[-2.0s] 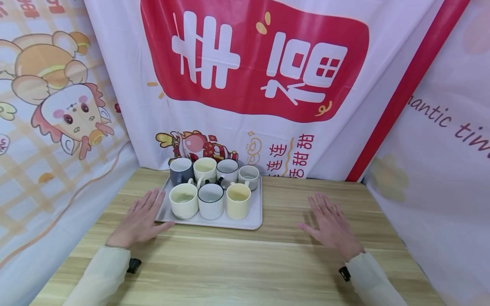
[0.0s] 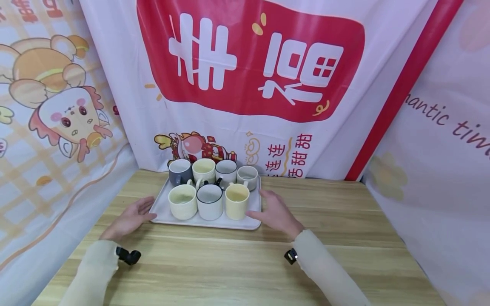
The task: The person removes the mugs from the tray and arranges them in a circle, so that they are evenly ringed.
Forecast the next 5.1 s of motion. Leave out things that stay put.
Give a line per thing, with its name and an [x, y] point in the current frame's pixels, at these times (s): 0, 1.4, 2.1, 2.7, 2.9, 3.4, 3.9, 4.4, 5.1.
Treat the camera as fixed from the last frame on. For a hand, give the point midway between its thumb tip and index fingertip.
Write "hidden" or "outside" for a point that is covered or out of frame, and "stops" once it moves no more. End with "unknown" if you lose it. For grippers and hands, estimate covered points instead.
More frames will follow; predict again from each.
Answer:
yellow mug: [237, 202] [237, 203] [246, 208] [264, 205] [270, 205] [275, 205] stops
right hand: [247, 200] [232, 195] [242, 205] [260, 200] [265, 199] [272, 201] [274, 202] [273, 194] [235, 190]

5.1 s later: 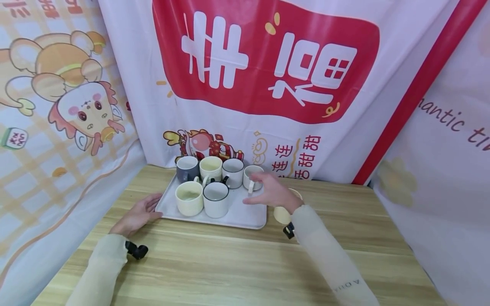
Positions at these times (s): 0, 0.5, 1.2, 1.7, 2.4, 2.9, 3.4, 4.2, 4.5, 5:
white mug with black rim and handle: [216, 200] [216, 200] [215, 200] [224, 194] [283, 179] [320, 182] [318, 195] [310, 202] stops
right hand: [242, 188] [218, 192] [211, 192] [219, 185] [276, 170] [313, 173] [312, 187] [305, 193] stops

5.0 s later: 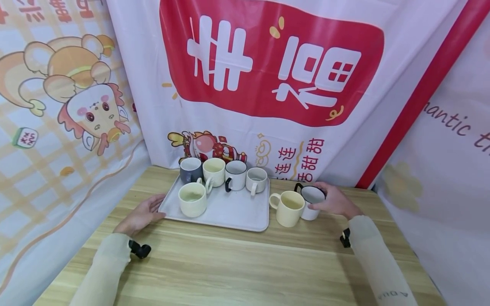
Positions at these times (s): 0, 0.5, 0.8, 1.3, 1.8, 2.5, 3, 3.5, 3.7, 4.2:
right hand: [306, 194] [302, 183] [287, 183] [254, 186] [226, 191] [200, 194] [190, 193] stops

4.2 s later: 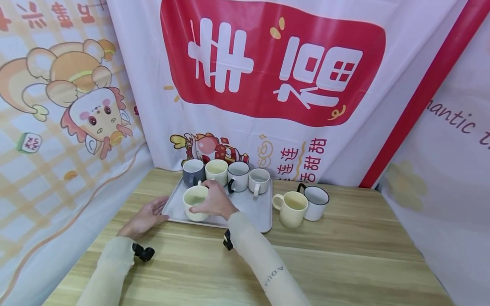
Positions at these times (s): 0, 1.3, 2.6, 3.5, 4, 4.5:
wide pale cream mug: [196, 204] [270, 201] [350, 201] [340, 211] stops
right hand: [192, 197] [264, 194] [344, 194] [335, 205] [334, 204] [335, 198]

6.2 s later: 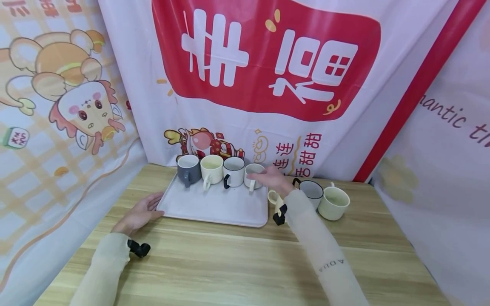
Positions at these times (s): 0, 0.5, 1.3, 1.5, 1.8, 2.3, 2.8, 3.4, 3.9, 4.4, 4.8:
short light gray mug: [254, 176] [255, 175] [253, 180] [250, 183] [246, 187] [250, 199] [284, 225] [342, 234] [351, 230] stops
right hand: [249, 179] [243, 180] [245, 189] [244, 190] [245, 194] [256, 207] [297, 232] [357, 242] [365, 239] [365, 233] [364, 229]

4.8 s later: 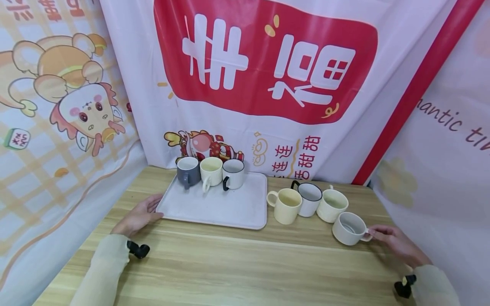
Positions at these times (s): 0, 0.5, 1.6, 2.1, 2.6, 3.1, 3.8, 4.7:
white mug with black rim and handle: [234, 174] [234, 174] [234, 174] [234, 174] [233, 172] [232, 179] [233, 195] [281, 224]
right hand: [362, 232] [360, 218] [247, 189] [227, 184] [220, 181] [226, 187] [238, 202] [296, 230]

